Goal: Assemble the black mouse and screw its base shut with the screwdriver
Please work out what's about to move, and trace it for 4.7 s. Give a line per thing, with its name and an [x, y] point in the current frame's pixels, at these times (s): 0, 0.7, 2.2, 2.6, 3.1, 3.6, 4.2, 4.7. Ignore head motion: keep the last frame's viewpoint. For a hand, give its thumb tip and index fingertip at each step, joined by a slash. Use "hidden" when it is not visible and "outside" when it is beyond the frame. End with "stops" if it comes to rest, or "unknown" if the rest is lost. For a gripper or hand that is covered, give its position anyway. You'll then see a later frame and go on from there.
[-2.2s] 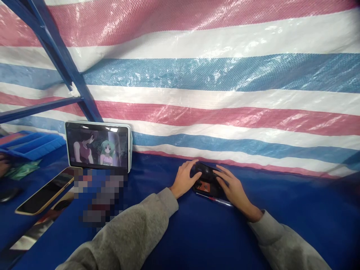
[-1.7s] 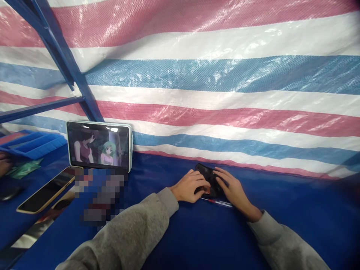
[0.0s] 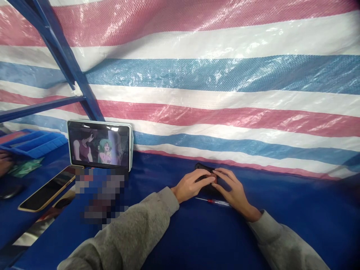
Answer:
left hand: [207, 183]/[216, 179] [208, 180]/[207, 169] [207, 179]/[210, 172] [208, 178]/[209, 174] [210, 182]/[211, 172] [210, 184]/[212, 175] [210, 184]/[212, 174] [208, 180]/[208, 169]
right hand: [215, 183]/[213, 171] [218, 180]/[216, 169] [220, 182]/[219, 174] [221, 180]/[220, 186] [219, 180]/[220, 188] [219, 180]/[222, 190] [221, 180]/[222, 192] [219, 183]/[216, 172]

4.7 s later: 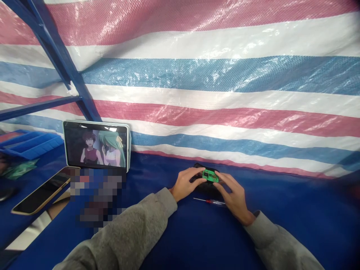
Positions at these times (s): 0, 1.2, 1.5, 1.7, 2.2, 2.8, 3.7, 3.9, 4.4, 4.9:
black mouse top shell: [205, 167] [205, 167] [205, 167] [205, 167] [205, 167] [205, 167] [208, 172] stops
green and brown circuit board: [210, 176] [207, 185] stops
left hand: [206, 181]/[206, 169] [204, 185]/[204, 182] [204, 185]/[204, 181] [203, 184]/[204, 180] [203, 184]/[205, 179] [204, 186]/[204, 182] [206, 188]/[205, 183] stops
right hand: [216, 183]/[214, 172] [222, 179]/[217, 186] [222, 179]/[217, 187] [222, 180]/[217, 187] [222, 180]/[217, 187] [221, 180]/[216, 188] [220, 179]/[216, 175] [219, 179]/[216, 177] [217, 183]/[213, 175] [216, 183]/[212, 175]

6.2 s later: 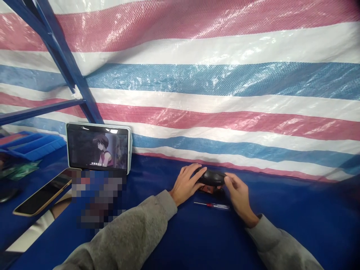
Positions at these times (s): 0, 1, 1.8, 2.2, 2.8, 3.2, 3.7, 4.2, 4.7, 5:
black mouse top shell: [211, 178] [209, 186] [209, 187] [209, 186] [209, 187] [209, 187] [209, 180] [205, 182] [203, 180] [204, 183]
black mouse base: [211, 193] [208, 193] [209, 193] [209, 193] [208, 193] [209, 193] [209, 177] [205, 178] [203, 175] [204, 178]
left hand: [204, 183]/[207, 169] [204, 197]/[207, 173] [204, 196]/[207, 173] [204, 196]/[208, 173] [204, 197]/[207, 173] [204, 196]/[207, 173] [204, 182]/[202, 169] [202, 179]/[206, 174] [202, 182]/[203, 170] [203, 187]/[205, 174]
right hand: [224, 176]/[222, 176] [211, 192]/[208, 179] [211, 192]/[208, 180] [211, 192]/[208, 180] [211, 192]/[207, 180] [211, 192]/[207, 180] [216, 184]/[214, 174] [219, 177]/[215, 173] [221, 202]/[219, 197] [219, 210]/[218, 204]

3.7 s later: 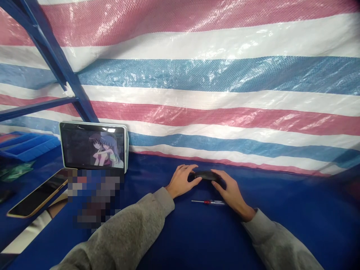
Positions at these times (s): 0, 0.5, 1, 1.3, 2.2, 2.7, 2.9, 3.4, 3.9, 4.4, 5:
black mouse top shell: [206, 177] [202, 180] [200, 177] [201, 180] [203, 182] [200, 182] [200, 182] [199, 181] [199, 180] [200, 180] [202, 179]
small red and clear screwdriver: [209, 202] [209, 202] [209, 202] [209, 202] [209, 202] [206, 194] [205, 193] [206, 189] [205, 189] [201, 188] [217, 183]
left hand: [201, 179]/[199, 167] [199, 177]/[203, 172] [199, 179]/[201, 168] [200, 184]/[202, 171] [202, 187]/[204, 172] [185, 160]/[192, 161] [185, 160]/[191, 161] [191, 165]/[195, 164] [192, 166]/[196, 165] [192, 167]/[197, 165] [203, 184]/[203, 171]
right hand: [214, 181]/[211, 171] [216, 174]/[213, 170] [218, 199]/[217, 194] [217, 206]/[215, 200] [219, 198]/[221, 194] [217, 201]/[219, 201] [214, 198]/[216, 200] [211, 193]/[215, 195] [211, 192]/[215, 194] [206, 193]/[209, 193] [224, 181]/[226, 187]

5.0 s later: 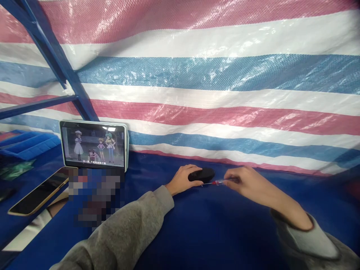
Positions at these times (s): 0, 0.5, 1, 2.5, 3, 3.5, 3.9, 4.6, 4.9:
black mouse top shell: [202, 178] [204, 184] [204, 185] [202, 185] [202, 185] [201, 185] [205, 184] stops
black mouse base: [202, 174] [204, 181] [204, 182] [202, 181] [202, 181] [201, 180] [205, 180] stops
small red and clear screwdriver: [217, 182] [218, 176] [216, 176] [211, 170] [211, 171] [221, 166] [224, 165] [220, 168] [220, 171]
left hand: [204, 183]/[203, 170] [203, 190]/[207, 175] [201, 177]/[202, 176] [196, 170]/[195, 169] [197, 173]/[196, 172] [200, 175]/[201, 168] [207, 190]/[208, 177] stops
right hand: [224, 180]/[226, 187] [225, 174]/[226, 181] [220, 175]/[222, 180] [218, 168]/[219, 174] [219, 168]/[219, 174] [222, 157]/[225, 162] [225, 157]/[227, 161] [218, 161]/[221, 166] [217, 162]/[223, 169]

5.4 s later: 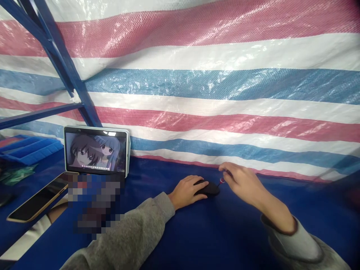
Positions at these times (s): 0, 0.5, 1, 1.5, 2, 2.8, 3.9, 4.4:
right hand: [224, 170]/[220, 172] [223, 170]/[217, 170] [222, 170]/[218, 169] [222, 173]/[218, 169] [218, 170]/[219, 170] [222, 170]/[218, 164] [222, 174]/[210, 167] [222, 173]/[213, 165]

